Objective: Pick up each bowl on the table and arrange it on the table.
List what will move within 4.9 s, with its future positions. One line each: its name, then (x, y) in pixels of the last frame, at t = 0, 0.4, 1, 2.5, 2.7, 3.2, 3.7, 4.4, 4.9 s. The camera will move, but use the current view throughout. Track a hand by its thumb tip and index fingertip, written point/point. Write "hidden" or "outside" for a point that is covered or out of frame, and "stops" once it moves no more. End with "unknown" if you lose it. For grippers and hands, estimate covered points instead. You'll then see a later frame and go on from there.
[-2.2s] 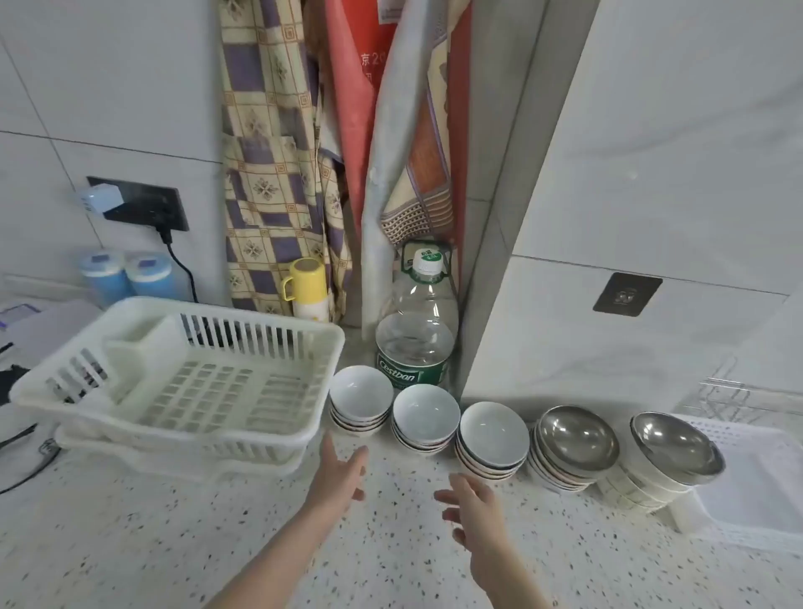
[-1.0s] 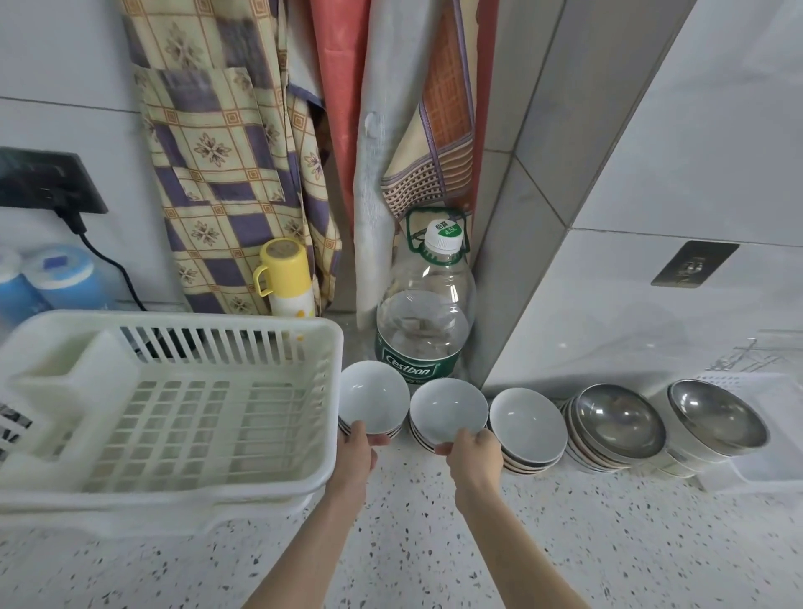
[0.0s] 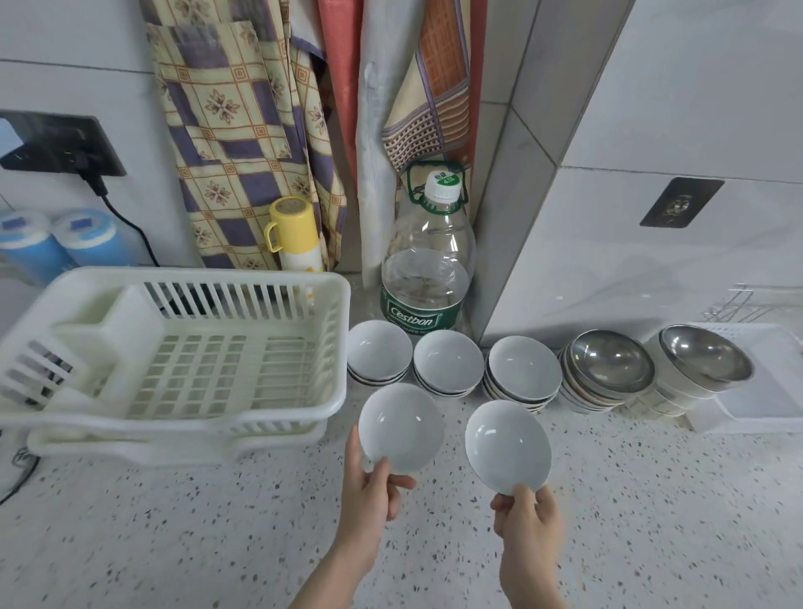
white ceramic bowl: (401, 428) (367, 448) (366, 445) (370, 432) stops
white ceramic bowl: (508, 447) (471, 456) (453, 449) (448, 438) stops
left hand: (381, 455)/(364, 415) (349, 477)/(334, 432) (351, 471)/(334, 432) (364, 458)/(350, 425) (364, 460)/(350, 425) (366, 455)/(343, 421) (368, 403)/(347, 384) (371, 375)/(371, 354) (368, 374)/(370, 356)
right hand: (515, 497)/(504, 491) (484, 498)/(474, 486) (472, 488)/(461, 467) (463, 465)/(457, 451) (463, 466)/(456, 451) (464, 465)/(456, 454) (494, 409)/(480, 420) (459, 393)/(455, 396) (461, 385)/(457, 381)

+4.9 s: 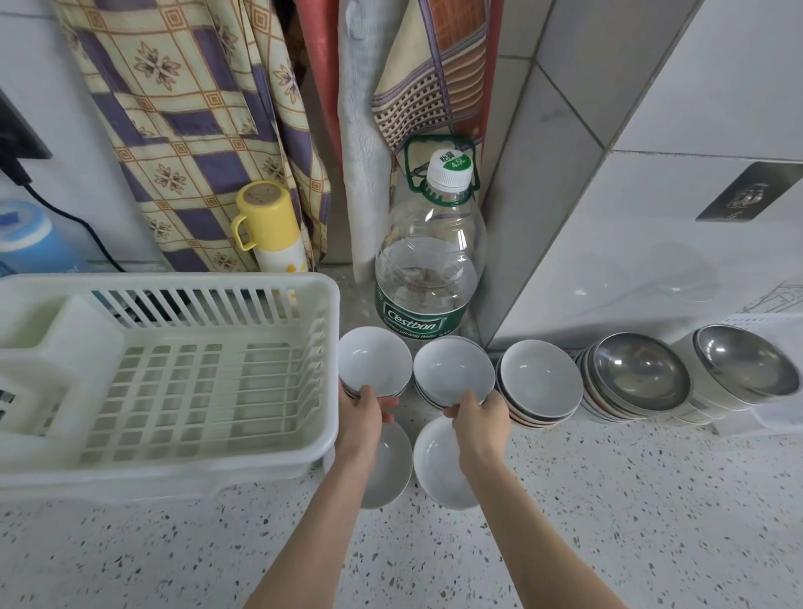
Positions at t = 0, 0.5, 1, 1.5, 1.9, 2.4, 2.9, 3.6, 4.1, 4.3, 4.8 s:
white ceramic bowl: (374, 362) (375, 359) (402, 399) (422, 540) outside (196, 582) (136, 565) (135, 549) (134, 547) (134, 547) (144, 542)
white ceramic bowl: (454, 372) (466, 378) (508, 426) (544, 519) (500, 596) (357, 580) (279, 550) (261, 534) stops
left hand: (364, 391)/(365, 373) (367, 396)/(380, 387) (390, 440)/(363, 384) (408, 587)/(376, 534) outside outside/(150, 582) (122, 608)/(84, 561) (122, 578)/(79, 544) (122, 580)/(87, 537) (121, 579)/(91, 538) (124, 576)/(107, 533)
right hand: (469, 401)/(465, 395) (480, 423)/(472, 407) (517, 486)/(514, 472) (566, 591)/(555, 541) outside/(534, 595) outside/(395, 572) (298, 599)/(320, 543) (279, 578)/(303, 526) (273, 584)/(303, 526) stops

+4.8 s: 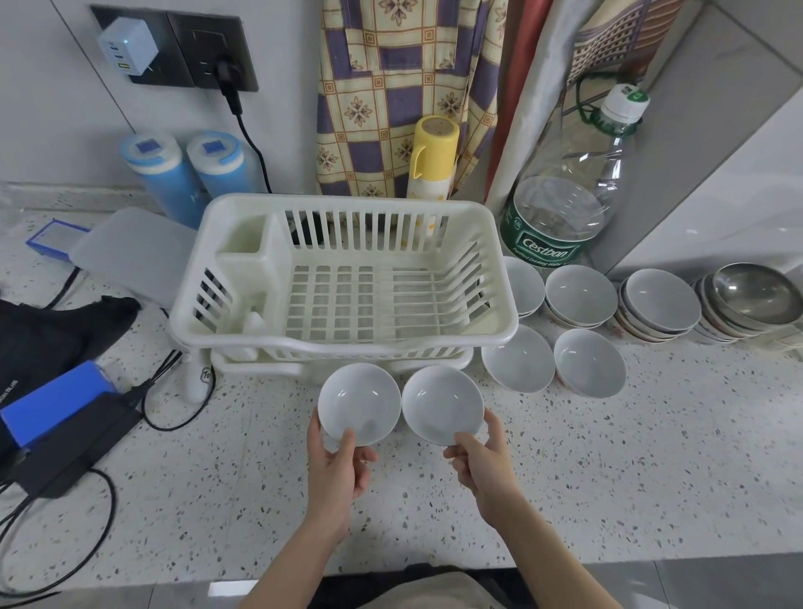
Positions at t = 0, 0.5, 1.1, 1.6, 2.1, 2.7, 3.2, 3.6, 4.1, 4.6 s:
white ceramic bowl: (521, 285) (521, 285) (521, 285) (521, 285) (510, 285) (518, 280) (554, 309) (572, 422) (534, 449) (530, 443)
white ceramic bowl: (581, 295) (581, 295) (581, 295) (581, 295) (578, 295) (580, 294) (654, 315) (668, 413) (630, 452) (614, 445)
left hand: (348, 426)/(329, 397) (331, 429)/(322, 415) (499, 379)/(513, 374) (529, 310)/(508, 301) (508, 310)/(491, 295) (516, 313)/(496, 276) (550, 341)/(525, 298) (550, 454)/(540, 403) (518, 478)/(503, 433) (513, 471)/(496, 424)
right hand: (457, 441)/(471, 404) (489, 418)/(490, 419) (628, 369)/(613, 369) (607, 320)/(596, 331) (597, 318)/(585, 327) (600, 320)/(582, 322) (671, 352)/(652, 344) (685, 455)/(664, 450) (658, 496)/(637, 486) (640, 488)/(622, 474)

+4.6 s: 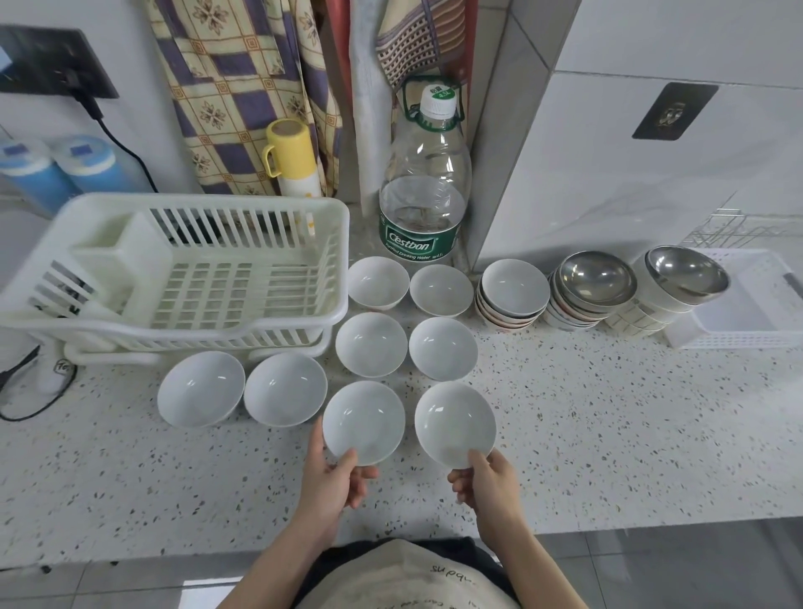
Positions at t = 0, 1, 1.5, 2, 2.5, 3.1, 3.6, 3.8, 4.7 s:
white ceramic bowl: (514, 286) (514, 286) (514, 286) (514, 286) (514, 286) (513, 287) (517, 288) (518, 287) (455, 303)
left hand: (352, 452)/(338, 407) (359, 447)/(341, 412) (357, 449)/(337, 416) (359, 497)/(368, 513) (474, 373)/(470, 367) (496, 306)/(471, 282) (491, 303)/(487, 274) (490, 301)/(487, 271) (441, 338)/(434, 307)
right hand: (472, 465)/(459, 453) (459, 445)/(451, 446) (457, 449)/(451, 447) (488, 461)/(487, 454) (553, 392)/(544, 387) (576, 378)/(563, 377) (570, 377)/(557, 376) (570, 364)/(558, 362) (537, 315)/(532, 305)

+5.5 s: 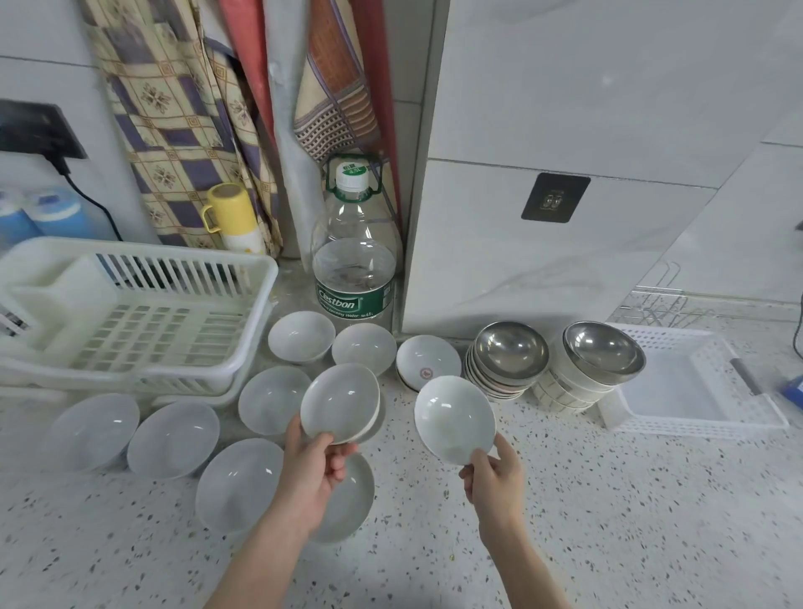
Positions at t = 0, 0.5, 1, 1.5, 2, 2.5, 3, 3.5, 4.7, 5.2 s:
white ceramic bowl: (340, 403) (328, 434) (328, 453) (358, 468) (422, 524) stops
white ceramic bowl: (455, 419) (431, 444) (426, 434) stops
left hand: (330, 442)/(327, 407) (317, 475)/(311, 435) (314, 492)/(310, 454) (334, 505)/(335, 452) (385, 541)/(392, 485) (420, 562)/(381, 479) (418, 564)/(400, 489) (419, 574)/(397, 483) (408, 369)/(403, 350) (396, 364)/(411, 340)
right hand: (478, 459)/(479, 420) (459, 477)/(463, 442) (450, 464)/(458, 436) (452, 458)/(454, 452) (452, 531)/(444, 521) (457, 542)/(448, 511) (455, 541)/(445, 511) (452, 530)/(443, 510) (537, 364)/(557, 365) (531, 374)/(551, 355)

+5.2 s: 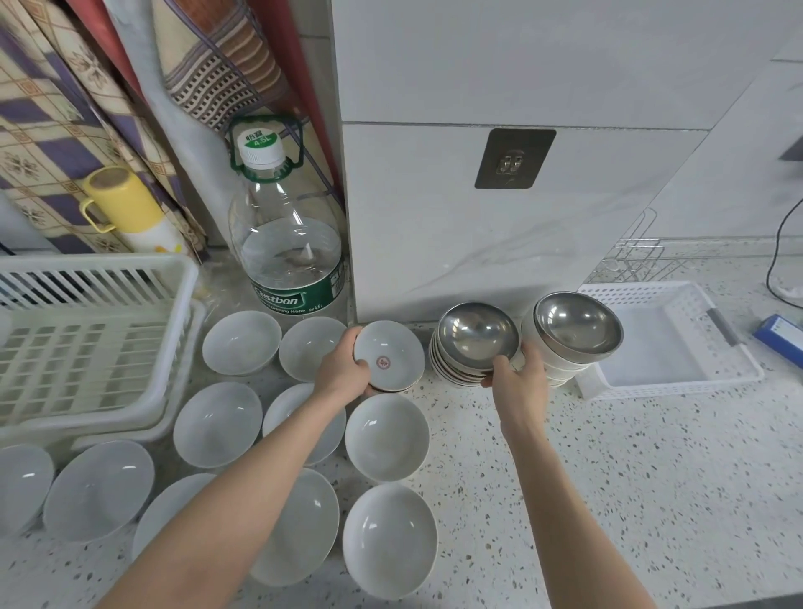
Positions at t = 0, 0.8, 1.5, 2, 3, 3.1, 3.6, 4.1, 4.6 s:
white bowl with red emblem: (389, 355) (367, 407) (377, 449) (430, 473) (498, 535) (495, 533) (489, 526) stops
stainless steel bowl: (478, 335) (514, 444) (475, 439) stops
left hand: (354, 363)/(368, 333) (337, 442)/(332, 393) (355, 490)/(340, 443) (399, 507)/(388, 458) (520, 582)/(449, 489) (513, 580)/(444, 489) (501, 572)/(440, 485) (474, 454)/(436, 428) (458, 365)/(422, 347)
right hand: (501, 362)/(522, 336) (532, 482)/(556, 448) (497, 458)/(507, 424) (505, 445)/(516, 426) (529, 536)/(514, 514) (526, 535)/(510, 511) (523, 534)/(504, 507) (545, 451)/(536, 448) (535, 416)/(522, 412)

